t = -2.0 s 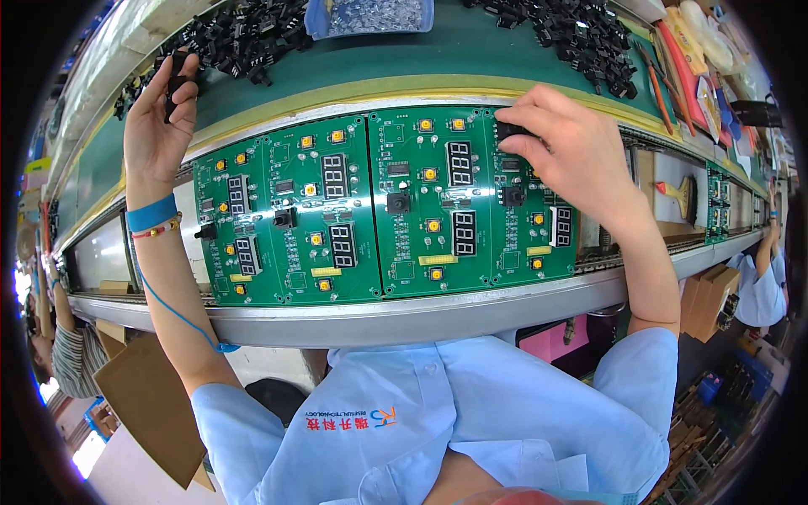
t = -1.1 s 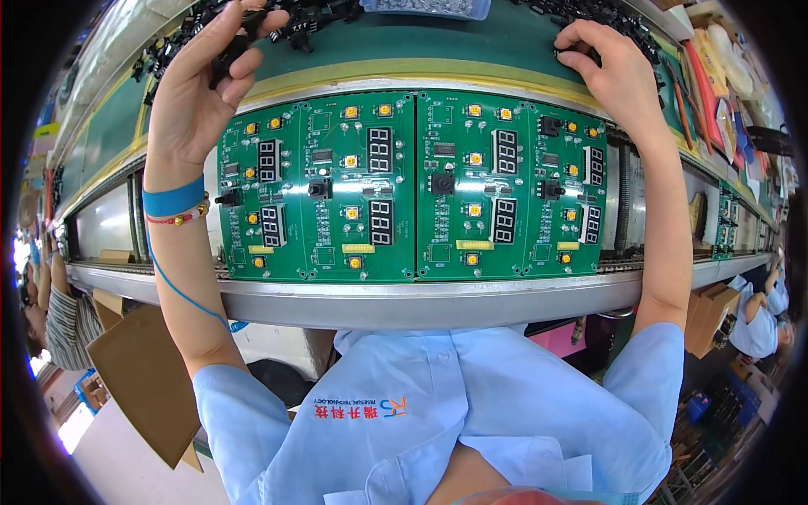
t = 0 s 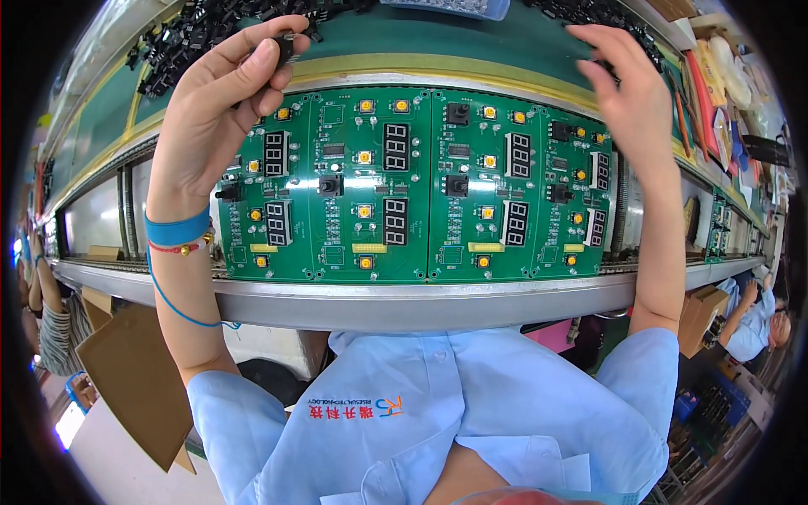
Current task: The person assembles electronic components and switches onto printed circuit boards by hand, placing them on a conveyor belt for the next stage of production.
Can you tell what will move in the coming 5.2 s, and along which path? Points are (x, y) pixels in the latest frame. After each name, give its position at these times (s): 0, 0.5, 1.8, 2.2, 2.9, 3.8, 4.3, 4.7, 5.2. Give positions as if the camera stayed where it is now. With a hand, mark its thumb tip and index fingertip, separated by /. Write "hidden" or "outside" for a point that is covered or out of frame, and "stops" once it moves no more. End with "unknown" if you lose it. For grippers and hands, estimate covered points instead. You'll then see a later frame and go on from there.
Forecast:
black rotary switch: hidden (606, 78) (561, 260) stops
handful of black switches: (280, 53) (283, 80) (416, 254) (358, 198) (247, 93) (202, 121) (231, 129) (237, 130) (205, 130)
black rotary switch: hidden hidden hidden hidden hidden (365, 66) (369, 59) (355, 94) (356, 114)
left hand: (265, 43)/(298, 21) (281, 65)/(304, 60) (425, 261)/(439, 235) (435, 270)/(462, 249) (256, 85)/(292, 49) (215, 123)/(219, 89) (239, 147)/(238, 116) (236, 139)/(240, 113) (237, 141)/(246, 112)
right hand: (588, 67)/(573, 35) (605, 83)/(598, 67) (569, 259)/(568, 230) (628, 86)/(631, 78) (619, 85)/(622, 60) (354, 83)/(354, 67) (368, 79)/(359, 55) (374, 108)/(350, 82) (372, 125)/(364, 105)

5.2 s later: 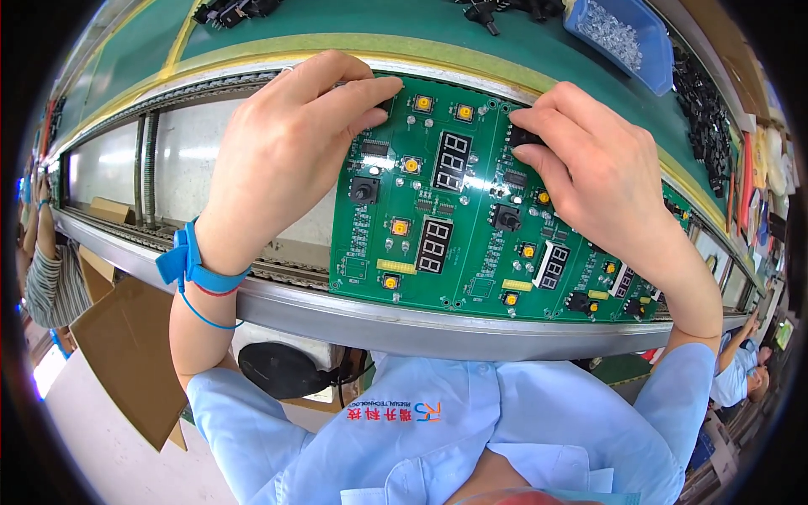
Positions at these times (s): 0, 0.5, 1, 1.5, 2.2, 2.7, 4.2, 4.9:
handful of black switches: (318, 87) (268, 77) (305, 57) (328, 75) (326, 254) (342, 265) (519, 300) (522, 299)
black rotary switch: hidden hidden (513, 27) (580, 175) (539, 284) (543, 282) (605, 312) (607, 312)
left hand: (357, 114)/(386, 83) (292, 68)/(313, 29) (281, 39)/(325, 25) (328, 73)/(355, 41) (334, 249)/(344, 198) (358, 270)/(343, 243) (491, 267)/(475, 248) (496, 126)/(482, 109)
right hand: (531, 152)/(533, 130) (504, 51)/(489, 12) (510, 46)/(514, 25) (574, 189)/(565, 158) (533, 298)/(518, 280) (539, 287)/(515, 255) (597, 314)/(604, 291) (512, 361)/(503, 339)

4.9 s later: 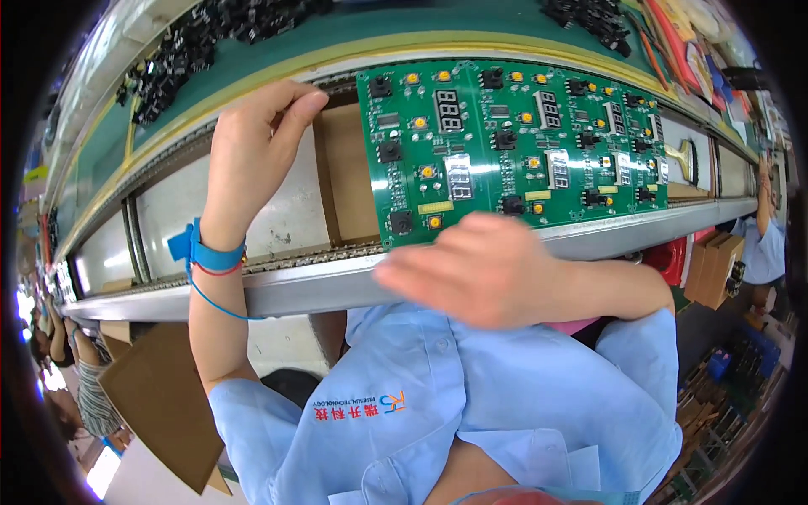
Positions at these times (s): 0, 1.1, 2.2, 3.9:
left hand: (318, 102)/(313, 97) (384, 142)/(394, 121) (525, 216)/(532, 211) (448, 175)/(471, 161)
right hand: (429, 292)/(392, 264) (635, 190)/(632, 173) (623, 102)/(618, 85) outside

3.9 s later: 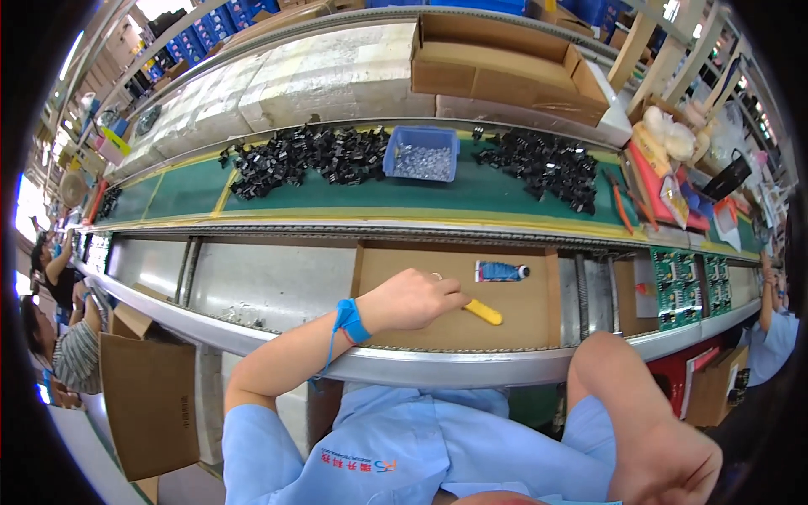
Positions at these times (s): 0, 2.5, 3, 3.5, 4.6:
left hand: (444, 307)/(463, 299) (400, 278)/(402, 272) stops

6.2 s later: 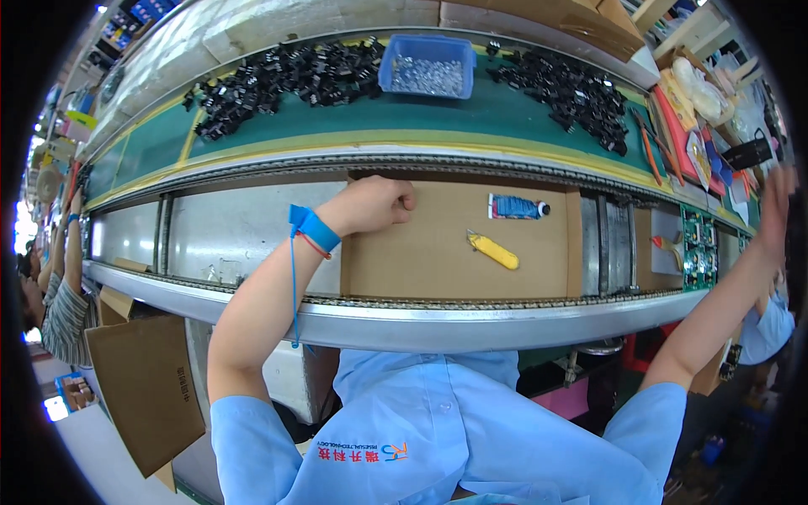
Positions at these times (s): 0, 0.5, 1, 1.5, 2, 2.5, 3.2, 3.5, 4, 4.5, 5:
left hand: (413, 216)/(410, 204) (412, 211)/(408, 203) (411, 211)/(406, 202) (429, 211)/(428, 197) (521, 247)/(532, 220) (537, 281)/(544, 287) (474, 232)/(483, 224) (475, 256)/(479, 221) (485, 271)/(467, 245) (481, 262)/(461, 242) (482, 262)/(462, 242)

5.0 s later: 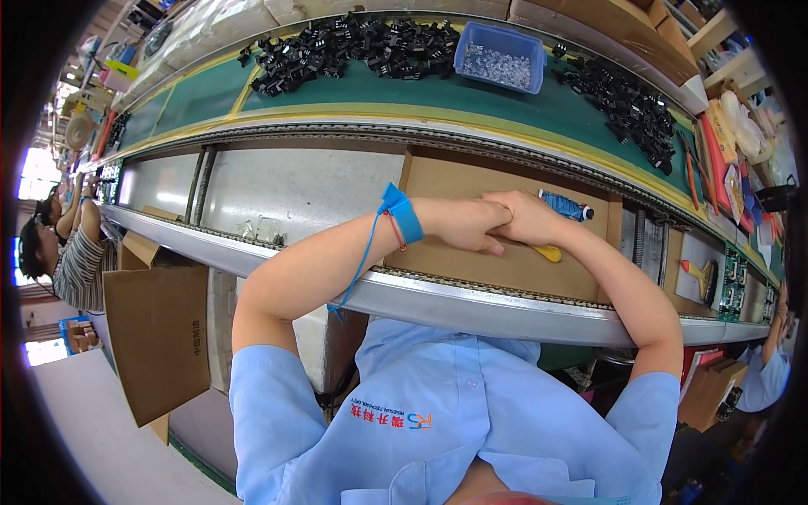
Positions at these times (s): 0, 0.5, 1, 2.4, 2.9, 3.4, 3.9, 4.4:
green circuit board panel: hidden hidden hidden (211, 177) (224, 175) (285, 181) (413, 197) (464, 209)
green circuit board panel: hidden hidden hidden (153, 187) (163, 178) (189, 182) (257, 189) (342, 189)
right hand: (482, 232)/(493, 220) (482, 230)/(494, 217) (490, 231)/(494, 218) (509, 195)/(495, 187) (538, 65)/(530, 55) (513, 67)/(514, 62) (529, 47)/(522, 47) (607, 154)/(601, 148)

